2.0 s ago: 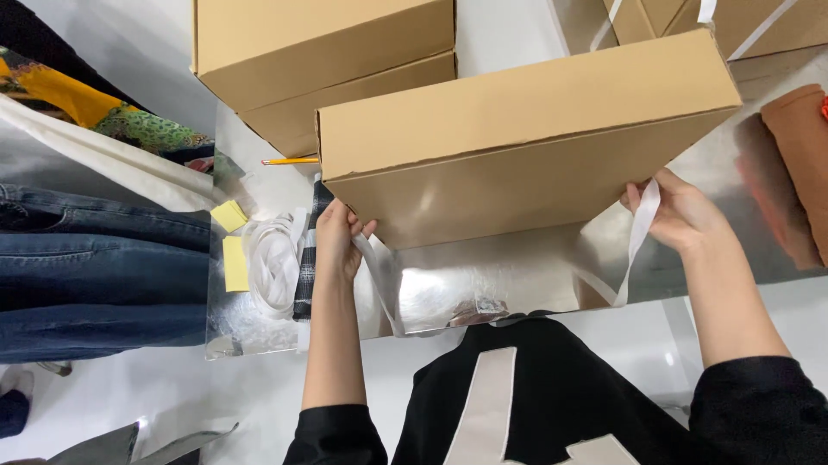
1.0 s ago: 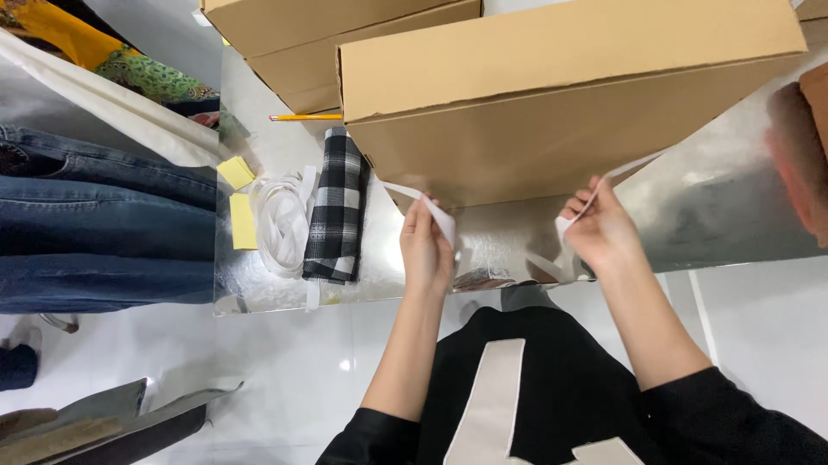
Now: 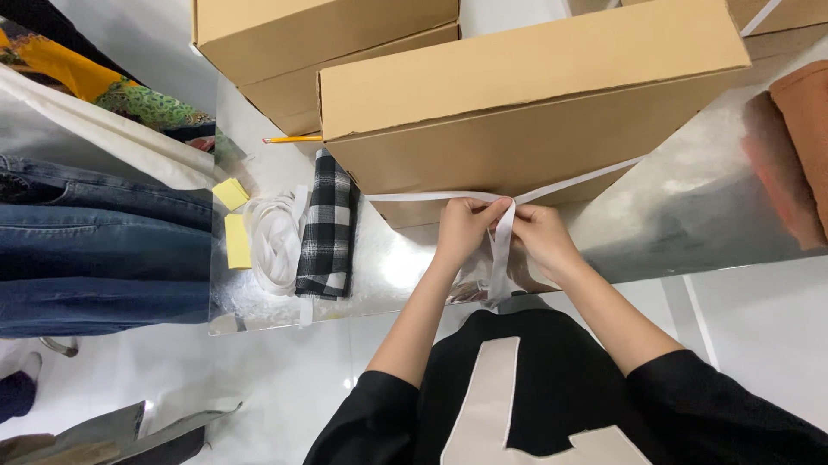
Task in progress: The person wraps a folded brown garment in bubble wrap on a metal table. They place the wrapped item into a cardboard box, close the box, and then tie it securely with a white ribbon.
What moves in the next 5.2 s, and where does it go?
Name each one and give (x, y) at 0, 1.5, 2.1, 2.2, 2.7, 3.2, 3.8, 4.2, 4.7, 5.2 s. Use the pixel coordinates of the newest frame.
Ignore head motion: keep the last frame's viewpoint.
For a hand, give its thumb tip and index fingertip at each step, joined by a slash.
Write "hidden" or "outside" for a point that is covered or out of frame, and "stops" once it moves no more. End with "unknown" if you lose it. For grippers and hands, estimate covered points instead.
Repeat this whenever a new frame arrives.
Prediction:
white ribbon strip: (505, 209) (496, 210) (499, 207) (501, 212) (506, 218) (497, 206) (495, 214) (509, 204) (506, 192) (513, 202)
left hand: (507, 204)/(503, 211) (492, 214)/(495, 203) (493, 209)/(496, 209) (493, 210)/(497, 203) (494, 217)/(497, 208) (488, 213)/(492, 218) (485, 239)/(489, 231) (561, 9)/(575, 41) outside (526, 209)/(503, 181)
right hand: (494, 210)/(492, 212) (518, 220)/(530, 216) (515, 211)/(534, 217) (510, 212)/(531, 219) (519, 226)/(525, 223) (511, 202)/(524, 206) (502, 203)/(509, 204) (506, 199)/(533, 218) (512, 195)/(515, 204) (514, 205)/(516, 202)

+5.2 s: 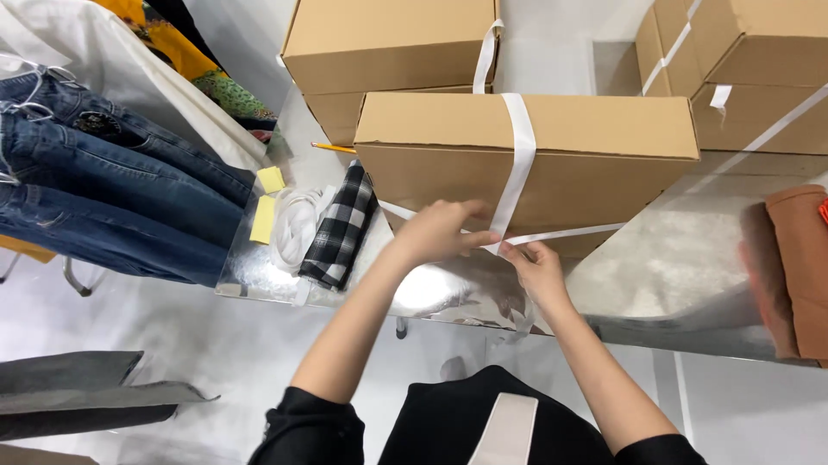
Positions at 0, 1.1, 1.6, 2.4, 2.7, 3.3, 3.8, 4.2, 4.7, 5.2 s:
cardboard box: (520, 168) (520, 168) (520, 168) (523, 178) (521, 179) (508, 186) (441, 275) (486, 248) (531, 214) (531, 208)
white ribbon strip: (498, 239) (500, 220) (488, 209) (493, 225) (490, 230) (432, 229) (487, 200) (485, 190) (532, 198) (542, 201)
left hand: (499, 241)/(490, 217) (527, 124)/(486, 118) (516, 101)/(490, 108) (526, 200)/(522, 117) (525, 192)/(526, 107) (395, 171)/(443, 55) (386, 303)/(425, 211) (468, 274)/(478, 221) (517, 283)/(534, 275) (541, 257)/(541, 249)
right hand: (503, 245)/(505, 244) (494, 239)/(479, 254) (477, 224)/(468, 234) (474, 237)/(468, 252) (472, 258)/(464, 258) (477, 251)/(462, 257) (530, 138)/(521, 129) (570, 42)/(556, 32) (599, 204)/(586, 190) (551, 339)/(541, 333)

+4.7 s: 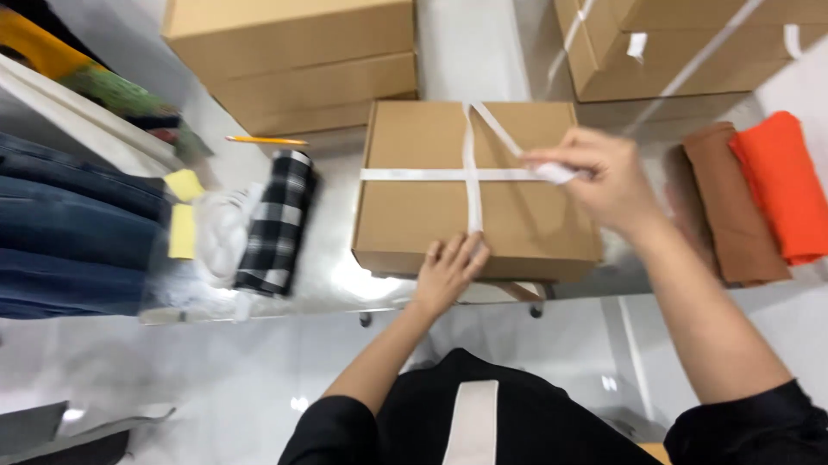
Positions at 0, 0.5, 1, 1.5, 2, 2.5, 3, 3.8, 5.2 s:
white ribbon strip: (472, 173) (484, 173) (487, 177) (473, 181) (470, 182) (472, 191) (475, 188) (469, 179) (464, 189)
left hand: (472, 260)/(487, 249) (492, 231)/(490, 221) (475, 214)/(482, 195) (453, 194)/(457, 186) (448, 188)/(454, 184) (455, 193)/(462, 186) (456, 203)/(461, 188) (456, 196)/(453, 173) (465, 239)/(459, 236)
right hand: (540, 171)/(526, 157) (512, 310)/(501, 306) (475, 340)/(474, 328) (471, 181)/(471, 172) (459, 72)/(456, 74) outside (498, 124)/(497, 120) (466, 211)/(465, 222) (468, 367)/(468, 368)

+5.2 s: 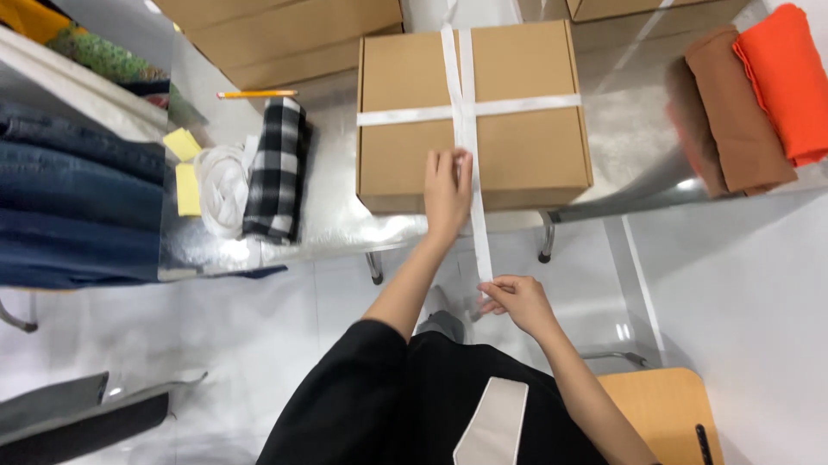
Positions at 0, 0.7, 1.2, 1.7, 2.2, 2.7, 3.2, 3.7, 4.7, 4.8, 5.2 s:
white ribbon strip: (466, 116) (474, 180) (481, 166) (464, 109) (464, 109) (456, 100) (460, 106) (453, 85) stops
left hand: (470, 158)/(463, 157) (502, 334)/(496, 330) (507, 384)/(504, 363) (462, 244)/(463, 233) (447, 155)/(441, 143) (447, 111)/(441, 93) (451, 90)/(435, 64) (448, 81)/(434, 66) (489, 90)/(487, 100) (482, 64)/(483, 73) outside
right hand: (481, 287)/(481, 289) (510, 364)/(508, 356) (497, 348)/(500, 335) (511, 289)/(512, 271) (483, 151)/(482, 140) (460, 46)/(456, 39) outside outside (464, 148)/(465, 148) (462, 159)/(465, 156) (477, 126)/(477, 126)

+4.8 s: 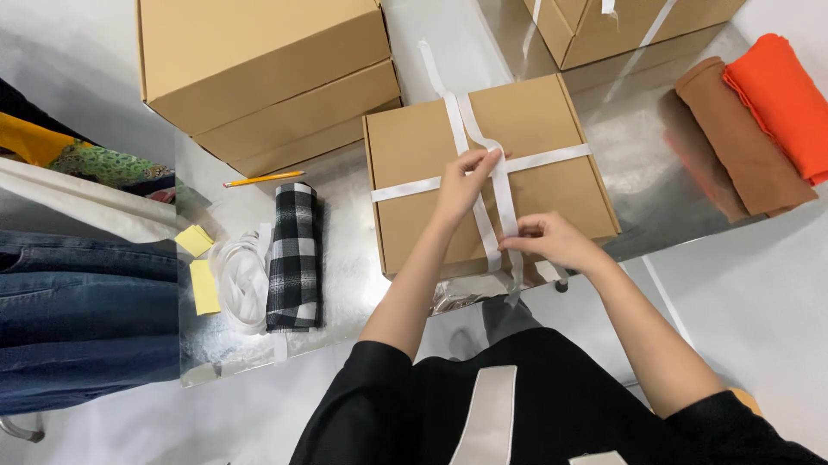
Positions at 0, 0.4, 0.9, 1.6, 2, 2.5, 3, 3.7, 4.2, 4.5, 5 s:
white ribbon strip: (489, 168) (481, 168) (471, 150) (465, 139) (470, 153) (472, 155) (475, 174) (484, 193) (522, 260) (526, 281) (499, 216)
left hand: (504, 151)/(505, 158) (449, 86)/(454, 85) (484, 150)/(475, 140) (479, 113)/(473, 118) (473, 137)/(467, 139) (504, 194)/(488, 169) (495, 200)/(493, 196) (518, 298)/(517, 291) (561, 384)/(543, 362) (556, 402)/(535, 377) (527, 368)/(496, 345)
right hand: (498, 245)/(500, 240) (504, 205)/(502, 203) (500, 76)/(501, 75) (484, 70)/(482, 78) (478, 89)/(480, 91) (482, 127)/(484, 127) (509, 188)/(493, 170) (562, 312)/(546, 310) (590, 431)/(577, 418) (606, 461)/(592, 451) (592, 410)/(576, 403)

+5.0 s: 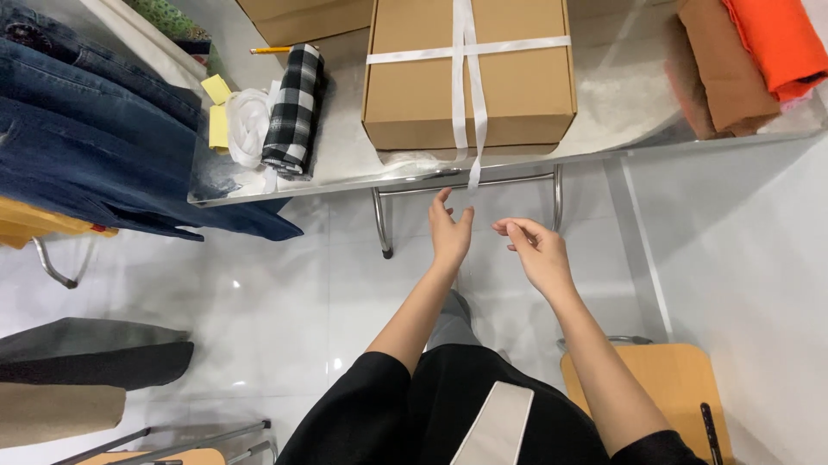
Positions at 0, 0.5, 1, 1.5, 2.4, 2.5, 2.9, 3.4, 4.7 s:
white ribbon strip: (467, 58) (463, 37) (463, 40) (451, 38) (465, 77) (465, 86) (462, 112) (458, 60) (462, 34)
left hand: (470, 210)/(449, 191) (463, 98)/(450, 84) (466, 75)/(469, 63) (452, 66)/(456, 60) (477, 172)/(465, 153) (475, 190)/(460, 168) (469, 227)/(456, 200) (448, 170)/(446, 156) (452, 71)/(452, 62)
right hand: (508, 225)/(497, 222) (495, 124)/(486, 122) (471, 74)/(466, 72) (446, 79)/(443, 91) (501, 203)/(498, 192) (497, 201)/(493, 179) (474, 175)/(466, 163) (461, 95)/(449, 102) (458, 68)/(449, 72)

